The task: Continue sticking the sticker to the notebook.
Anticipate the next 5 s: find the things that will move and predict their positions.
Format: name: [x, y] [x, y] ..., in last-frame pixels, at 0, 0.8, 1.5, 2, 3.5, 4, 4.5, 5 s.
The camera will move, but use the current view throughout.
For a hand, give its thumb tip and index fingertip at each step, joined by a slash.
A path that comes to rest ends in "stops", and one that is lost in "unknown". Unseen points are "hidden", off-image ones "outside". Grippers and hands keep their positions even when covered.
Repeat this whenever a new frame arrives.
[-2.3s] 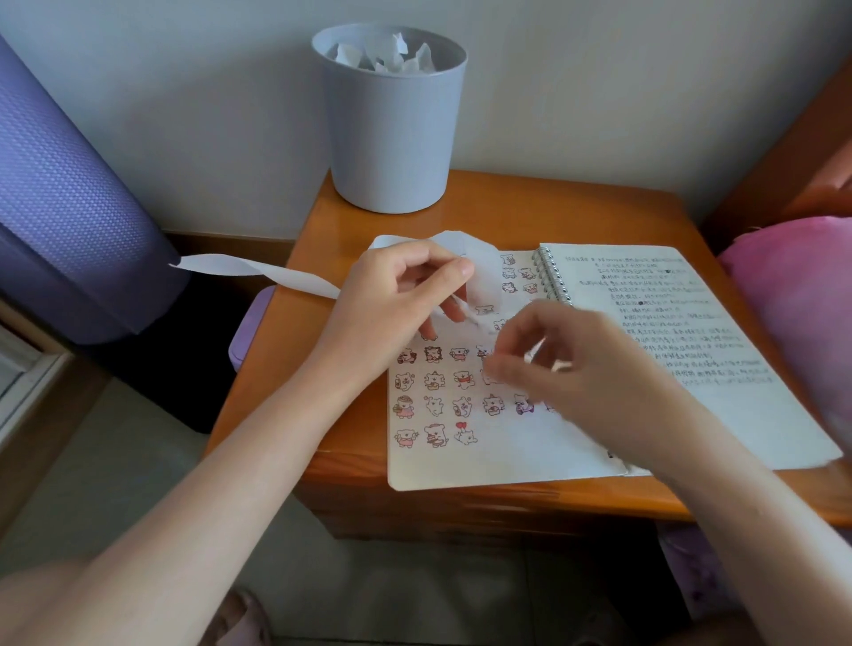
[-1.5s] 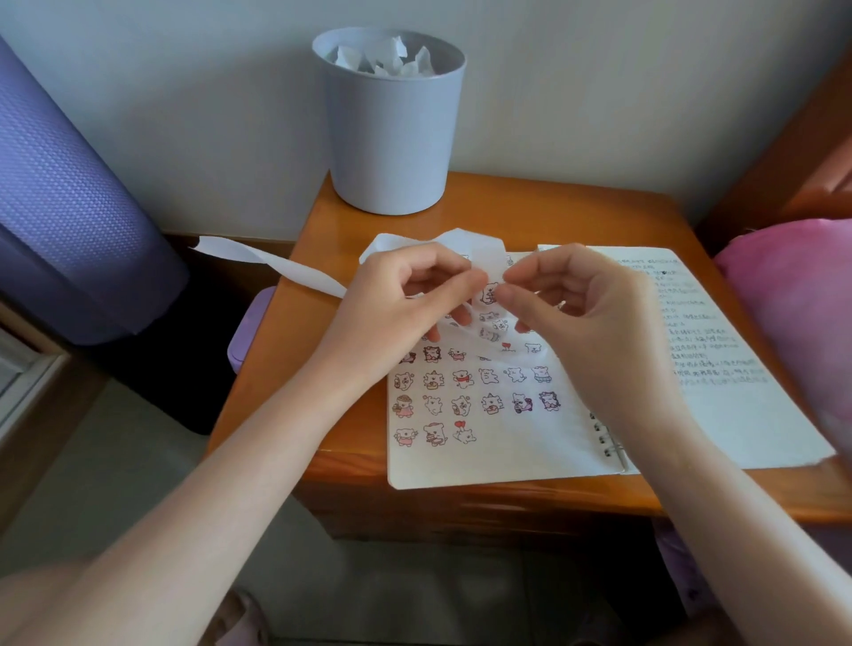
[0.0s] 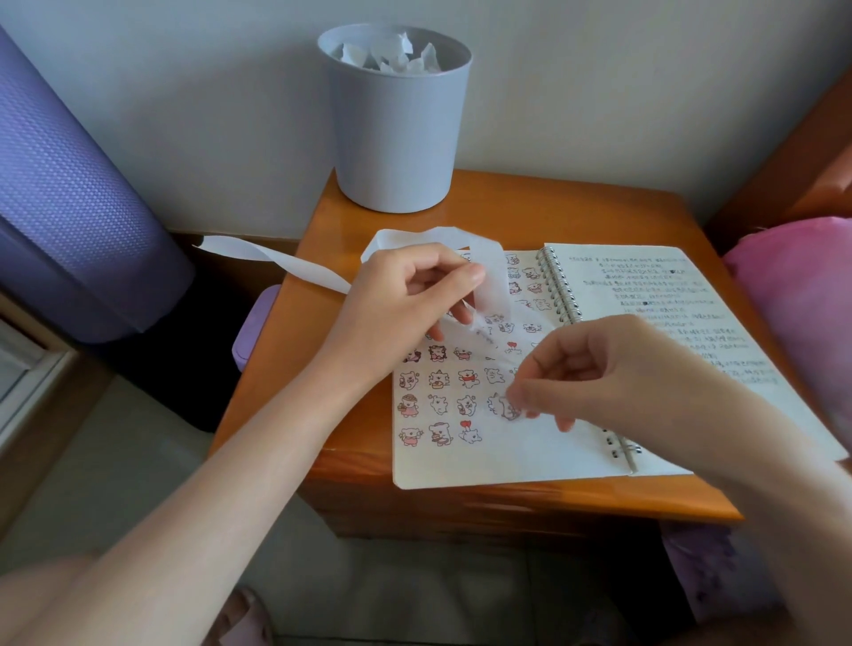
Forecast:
small cartoon sticker: [502, 405] [499, 431] stops
small cartoon sticker: hidden hidden hidden hidden [501, 298] [501, 302] [502, 310] [522, 417]
left hand: [476, 266]/[483, 288] [476, 268]/[483, 287] [476, 266]/[483, 288] [476, 267]/[483, 286] [494, 276]/[498, 281] [498, 280]/[502, 285] [493, 278]/[496, 287] [486, 273]/[491, 288]
right hand: [497, 391]/[505, 397] [491, 415]/[499, 424] [486, 412]/[515, 388] [492, 394]/[515, 389] [509, 290]/[506, 278] [506, 295]/[508, 287] [504, 306]/[509, 300] [517, 410]/[519, 409]

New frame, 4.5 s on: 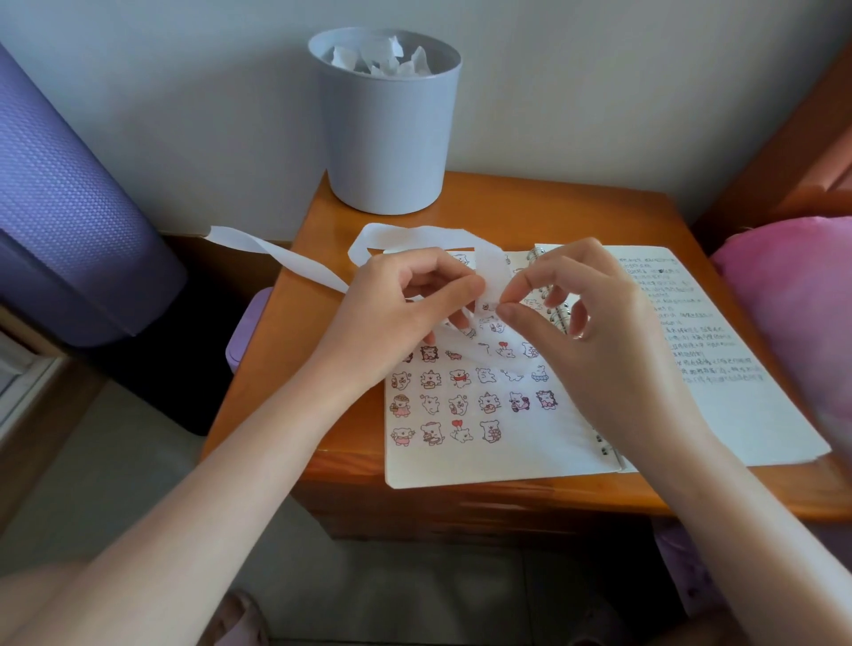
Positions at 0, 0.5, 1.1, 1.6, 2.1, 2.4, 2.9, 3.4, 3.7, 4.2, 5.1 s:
small cartoon sticker: [491, 310] [512, 415] [521, 428] stops
small cartoon sticker: hidden hidden hidden hidden hidden hidden [492, 315] [495, 299] [492, 303] [492, 308] [529, 355]
left hand: [483, 279]/[486, 288] [476, 274]/[481, 289] [475, 274]/[480, 290] [476, 275]/[481, 290] [476, 274]/[482, 290] [476, 273]/[482, 289] [475, 266]/[480, 282] [470, 254]/[481, 287] [490, 279]/[490, 288] [496, 283]/[496, 292] [485, 273]/[486, 293]
right hand: [494, 306]/[499, 300] [507, 408]/[509, 407] [510, 416]/[518, 421] [508, 416]/[520, 422] [510, 407]/[525, 395] [497, 407]/[526, 390] [518, 300]/[526, 292] [504, 293]/[510, 283] [503, 294]/[500, 283] [496, 300]/[497, 293] [522, 351]/[530, 351]

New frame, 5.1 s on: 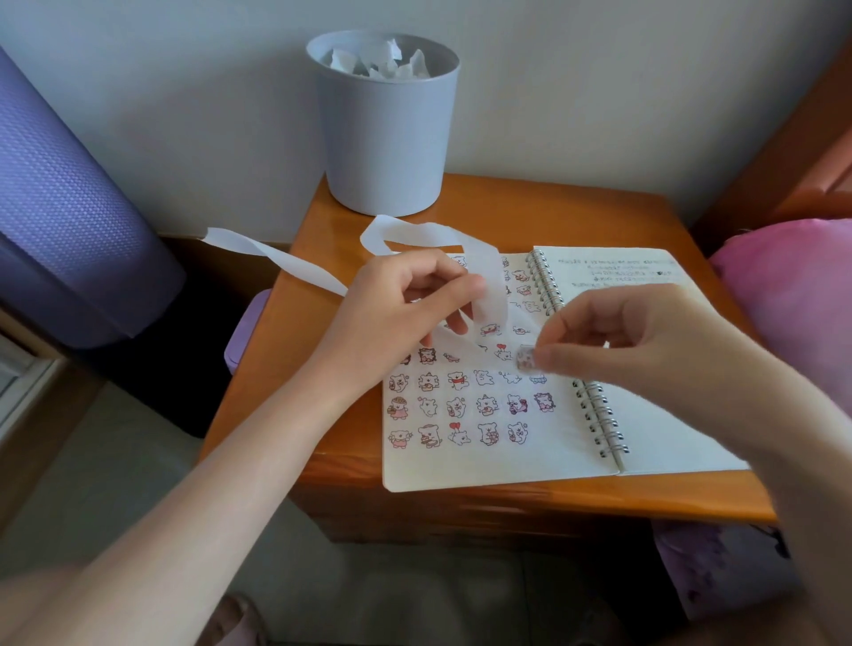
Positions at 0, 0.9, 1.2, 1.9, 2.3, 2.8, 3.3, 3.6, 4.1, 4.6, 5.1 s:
small cartoon sticker: [526, 358] [549, 429] stops
left hand: [483, 276]/[484, 295] [478, 274]/[482, 294] [479, 275]/[484, 293] [479, 275]/[481, 294] [479, 276]/[481, 291] [479, 270]/[481, 283] [475, 267]/[480, 281] [480, 269]/[486, 292] [494, 289]/[493, 298] stops
right hand: [520, 353]/[528, 353] [533, 417]/[544, 420] [527, 417]/[542, 419] [516, 437]/[542, 398] [517, 420]/[543, 396] [518, 295]/[525, 280] [495, 307]/[502, 293] [503, 296]/[503, 287] [506, 291]/[501, 286] [500, 299]/[503, 293] [500, 302]/[502, 296]

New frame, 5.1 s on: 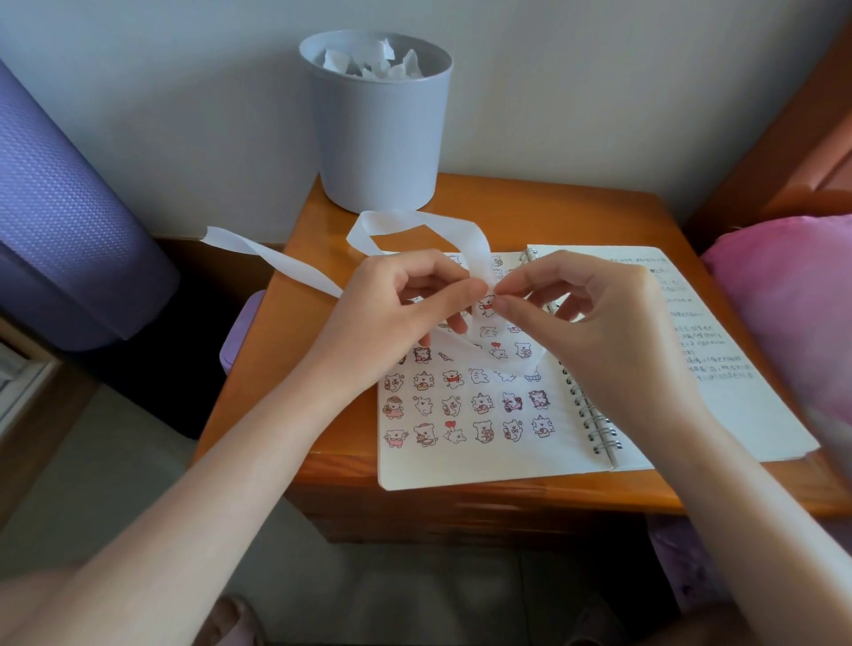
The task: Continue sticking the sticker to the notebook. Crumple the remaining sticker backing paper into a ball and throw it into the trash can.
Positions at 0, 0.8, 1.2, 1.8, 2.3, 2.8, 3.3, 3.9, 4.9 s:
long white sticker backing strip: [479, 264] [487, 272] [487, 280] [488, 281] [489, 282] [489, 283] [489, 284] [489, 285] [479, 275]
small cartoon sticker: [486, 305] [487, 313] [517, 319] [573, 422] stops
small cartoon sticker: hidden hidden hidden hidden hidden hidden hidden [488, 334] [484, 315]
left hand: [488, 282]/[485, 295] [490, 288]/[485, 300] [485, 283]/[479, 301] [481, 281]/[480, 302] [483, 283]/[481, 303] [481, 282]/[480, 303] [481, 282]/[481, 306] [481, 283]/[482, 305] [467, 262]/[469, 274]
right hand: [494, 300]/[495, 294] [492, 308]/[496, 307] [516, 316]/[520, 317] [556, 409]/[570, 412] [553, 403]/[565, 407] [549, 402]/[563, 412] [544, 410]/[563, 391] [556, 400]/[561, 383] [487, 296]/[500, 277]

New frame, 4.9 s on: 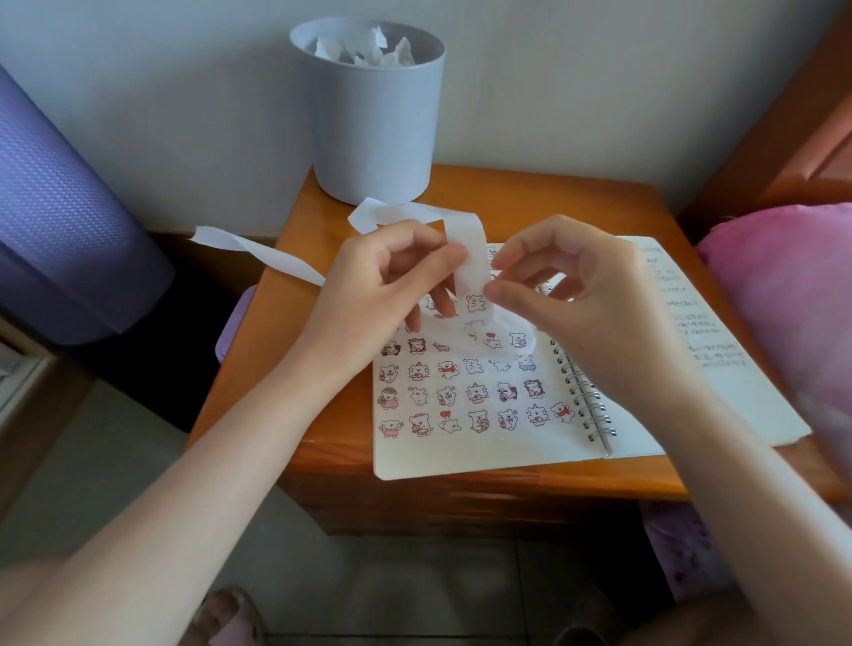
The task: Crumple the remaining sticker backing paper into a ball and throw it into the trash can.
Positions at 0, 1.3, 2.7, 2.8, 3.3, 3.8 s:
small cartoon sticker: [477, 304] [478, 286] [395, 457] stops
left hand: [459, 250]/[462, 263] [471, 267]/[474, 274] [461, 263]/[467, 283] stops
right hand: [479, 284]/[493, 265] [480, 279]/[482, 266] [387, 439]/[389, 447] [387, 440]/[389, 448] [385, 442]/[383, 450] [386, 446]/[393, 420]

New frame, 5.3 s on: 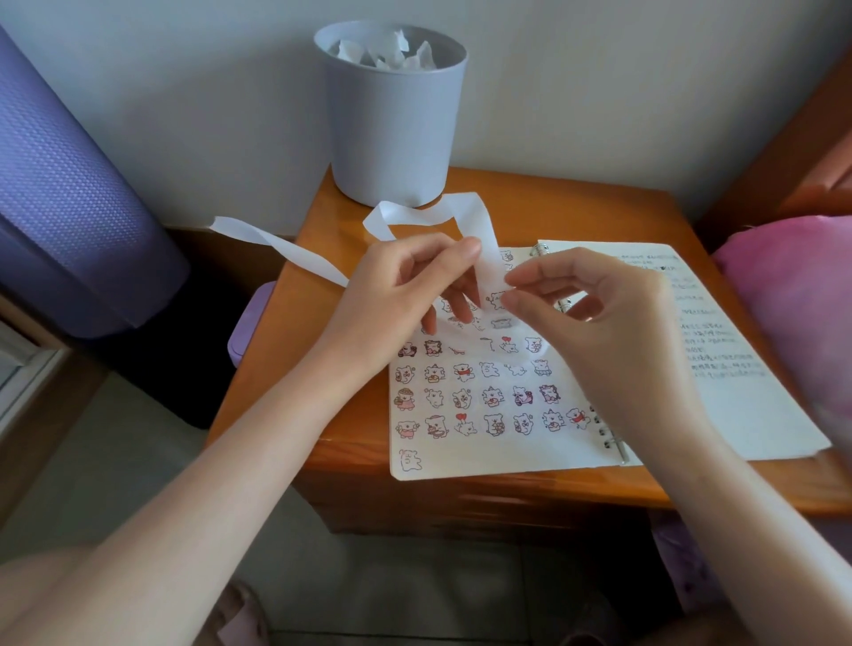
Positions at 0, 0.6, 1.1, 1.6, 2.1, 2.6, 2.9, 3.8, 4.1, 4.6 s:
small cartoon sticker: [497, 301] [495, 300] [493, 306] [452, 421] [442, 456] stops
left hand: [476, 247]/[484, 280] [499, 275]/[497, 290] [495, 271]/[489, 290] [485, 269]/[487, 291] [486, 271]/[487, 288] [486, 272]/[485, 292] [484, 270]/[486, 290] [489, 265]/[486, 285] [485, 263]/[486, 282] [501, 280]/[499, 293]
right hand: [503, 292]/[503, 279] [503, 291]/[501, 282] [498, 302]/[503, 294] [443, 406]/[450, 412] [430, 438]/[436, 446] [428, 436]/[434, 445] [428, 438]/[438, 442] [520, 295]/[528, 297] [496, 313]/[506, 299] [502, 303]/[505, 288]

